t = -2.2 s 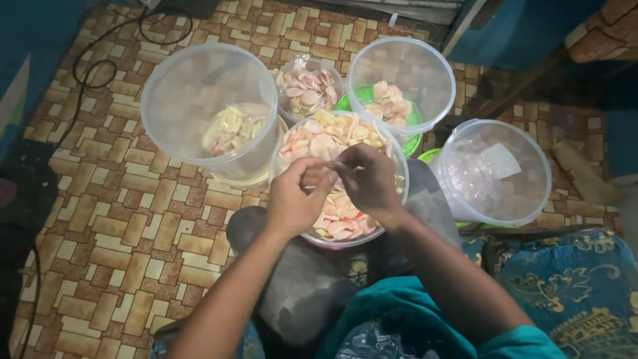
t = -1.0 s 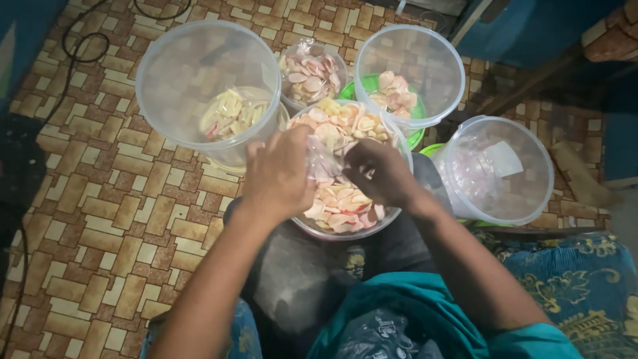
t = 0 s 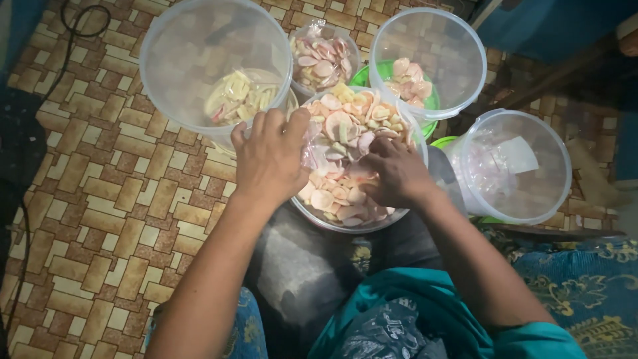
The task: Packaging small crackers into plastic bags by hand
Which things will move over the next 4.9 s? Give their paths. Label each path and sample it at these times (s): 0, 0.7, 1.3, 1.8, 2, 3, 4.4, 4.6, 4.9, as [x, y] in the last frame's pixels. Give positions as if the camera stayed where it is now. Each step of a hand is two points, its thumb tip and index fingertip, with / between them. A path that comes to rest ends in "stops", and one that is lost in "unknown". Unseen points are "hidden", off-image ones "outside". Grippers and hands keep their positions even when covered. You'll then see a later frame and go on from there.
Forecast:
small clear zip bag: [311, 152] [315, 153] [323, 154] [327, 152] [325, 148] [323, 137] [324, 136] [324, 137] [330, 133]
round pink-edged cracker: hidden [360, 151] [349, 153] [334, 151] [325, 146] [323, 142] [307, 142] [304, 141] [313, 138]
left hand: [302, 150]/[304, 120] [305, 161]/[303, 124] [317, 164]/[308, 128] [317, 152]/[302, 131] [306, 144]/[301, 134] [308, 148]/[305, 133] [316, 136]/[301, 121] [316, 136]/[309, 120] [329, 155]/[316, 122]
right hand: [364, 191]/[364, 167] [371, 161]/[362, 150] [352, 176]/[358, 148] [344, 139]/[351, 137] [335, 133]/[343, 136] [342, 144]/[346, 138] [337, 154]/[336, 139] [337, 159]/[330, 140] [334, 150]/[338, 138]

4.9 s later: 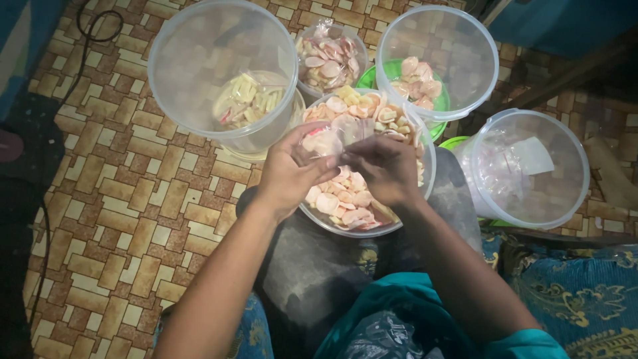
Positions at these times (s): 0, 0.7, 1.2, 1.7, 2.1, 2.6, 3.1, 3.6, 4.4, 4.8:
small clear zip bag: [336, 137] [337, 141] [327, 143] [323, 130] [309, 125] [313, 131] [312, 126] [317, 131] [315, 142] [319, 143]
round pink-edged cracker: [319, 142] [318, 139] [308, 141] [292, 147] [279, 139] [279, 141] [281, 138] [288, 141] [290, 148] [301, 162]
round pink-edged cracker: hidden hidden hidden hidden hidden hidden [343, 158] [386, 122] [347, 137] [344, 134]
left hand: [336, 159]/[322, 126] [302, 131]/[312, 125] [315, 134]/[318, 122] [284, 117]/[286, 107] [278, 115]/[270, 96] [276, 116]/[269, 94] [291, 120]/[278, 96] [299, 126]/[292, 109] [325, 144]/[309, 121] [325, 141]/[316, 125]
right hand: [340, 154]/[344, 142] [347, 165]/[340, 151] [343, 169]/[336, 168] [368, 141]/[365, 126] [325, 208]/[322, 204] [300, 194]/[298, 187] [359, 155]/[357, 144] [399, 120]/[407, 111] [358, 128]/[366, 119] [349, 149]/[360, 114]

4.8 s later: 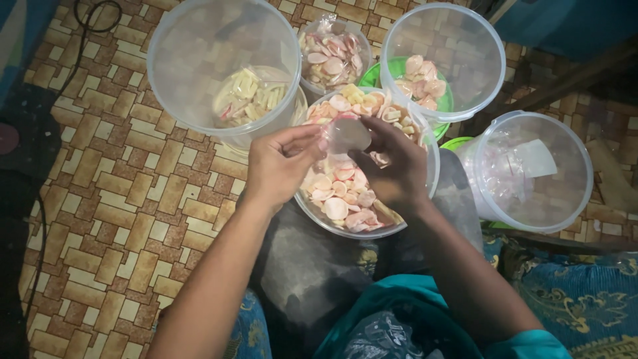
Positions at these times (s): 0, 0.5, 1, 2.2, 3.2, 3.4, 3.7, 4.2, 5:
small clear zip bag: [322, 143] [322, 155] [327, 164] [339, 152] [339, 141] [336, 142] [332, 146] [312, 135] [319, 145]
round pink-edged cracker: [304, 162] [317, 179] hidden [329, 177] [317, 159] [313, 159] [311, 163] [291, 155] [296, 166]
round pink-edged cracker: [348, 135] [343, 142] [343, 153] [351, 145] [348, 144] [339, 145] [332, 153] [302, 144] [310, 156]
left hand: [328, 141]/[320, 124] [325, 139]/[323, 131] [316, 141]/[317, 150] [332, 169]/[323, 129] [326, 138]/[323, 119] [322, 139]/[320, 121] [327, 140]/[323, 121] [285, 118]/[283, 103] [295, 124]/[292, 110]
right hand: [353, 150]/[366, 115] [360, 150]/[365, 128] [355, 157]/[360, 138] [367, 146]/[379, 138] [369, 147]/[360, 147] [362, 149]/[356, 147] [356, 153]/[346, 144] [382, 173]/[374, 160] [364, 206]/[352, 178]

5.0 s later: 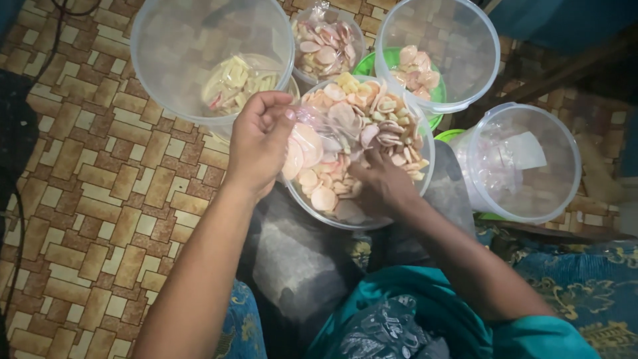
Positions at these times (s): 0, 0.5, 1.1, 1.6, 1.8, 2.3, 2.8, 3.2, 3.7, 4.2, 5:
small clear zip bag: [314, 135] [318, 138] [321, 141] [320, 143] [321, 143] [325, 145] [328, 156] [335, 162] stops
round pink-edged cracker: [305, 146] [308, 148] [311, 150] [310, 152] [312, 152] [312, 157] [319, 169] hidden hidden hidden hidden
large pale round cracker: hidden hidden hidden hidden hidden [392, 149] [399, 125] [385, 131] [377, 137] [386, 140] [388, 152]
left hand: [290, 112]/[286, 98] [297, 115]/[293, 99] [301, 117]/[297, 101] [301, 117]/[299, 101] [303, 117]/[301, 103] [318, 134]/[310, 107] [327, 131]/[326, 120] [321, 143]/[336, 135] [323, 145]/[326, 140] [327, 152]/[331, 123] [326, 163]/[340, 134]
right hand: [358, 198]/[346, 170] [383, 197]/[376, 188] [366, 213]/[365, 186] [385, 182]/[368, 153] [382, 174]/[370, 157] [410, 143]/[401, 145] [414, 133]/[443, 99] [393, 139]/[406, 104] [388, 144]/[389, 114] [398, 145]/[392, 108] [395, 153]/[386, 132]

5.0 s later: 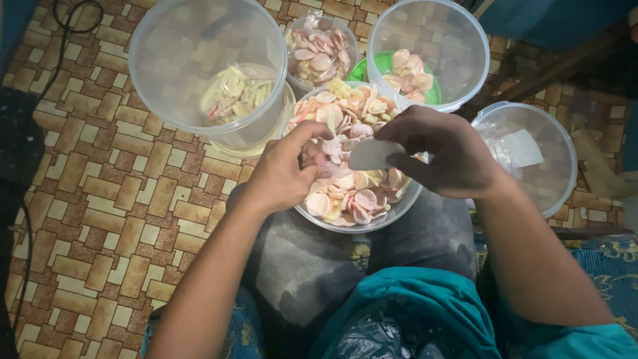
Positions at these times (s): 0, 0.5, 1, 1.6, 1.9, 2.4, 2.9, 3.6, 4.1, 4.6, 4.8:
small clear zip bag: [329, 166] [327, 167] [326, 168] [331, 173] [338, 179] [337, 173] [337, 172] [338, 170] [343, 171] [348, 174] [341, 174]
large pale round cracker: [375, 155] [363, 149] [363, 152] [348, 162] [351, 171] [347, 169] [349, 166] [351, 162] [357, 166] [357, 178] [347, 182]
left hand: [318, 167]/[330, 138] [316, 172]/[328, 139] [321, 168]/[325, 138] [329, 155]/[329, 143] [342, 161]/[339, 154] [332, 148]/[331, 139] [328, 148]/[321, 129] [323, 149]/[319, 132] [329, 156]/[325, 142] [336, 159]/[336, 148] [327, 151]/[326, 142]
right hand: [382, 156]/[372, 135] [375, 151]/[364, 129] [373, 154]/[361, 131] [358, 162]/[351, 144] [359, 163]/[352, 151] [335, 157]/[346, 138] [355, 170]/[345, 132] [360, 155]/[360, 137] [361, 160]/[357, 144] [361, 172]/[347, 165] [348, 174]/[343, 158]

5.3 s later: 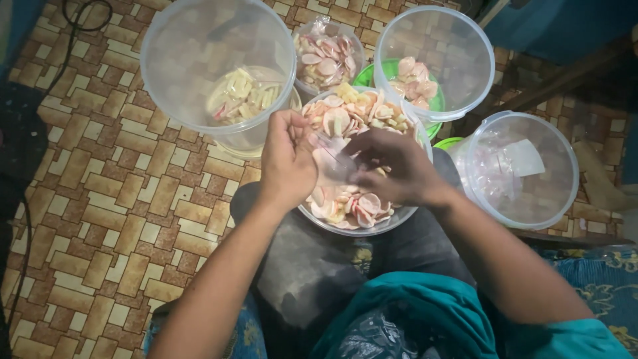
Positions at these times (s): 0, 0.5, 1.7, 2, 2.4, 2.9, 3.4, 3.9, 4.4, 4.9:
small clear zip bag: [329, 162] [332, 165] [310, 123] [303, 121] [305, 121] [307, 123] [312, 123] [314, 136] [320, 143] [317, 133]
large pale round cracker: [327, 170] [329, 177] [303, 136] [297, 133] [299, 135] [302, 136] [305, 138] [308, 149] [309, 154] [301, 141]
pale oval cracker: hidden hidden hidden hidden hidden hidden [366, 130] [364, 116] [346, 126] [325, 134]
left hand: [306, 132]/[301, 123] [318, 137]/[312, 130] [301, 127]/[290, 104] [295, 121]/[288, 106] [298, 124]/[290, 109] [307, 142]/[295, 111] [307, 133]/[304, 112] [315, 141]/[314, 121] [316, 152]/[317, 132] [308, 132]/[305, 111]
right hand: [348, 180]/[345, 149] [343, 171]/[342, 168] [399, 160]/[397, 155] [383, 190]/[382, 185] [380, 181]/[368, 160] [364, 120]/[367, 102] [373, 139]/[375, 113] [373, 109]/[367, 96] [352, 119]/[351, 100] [337, 136]/[332, 110]

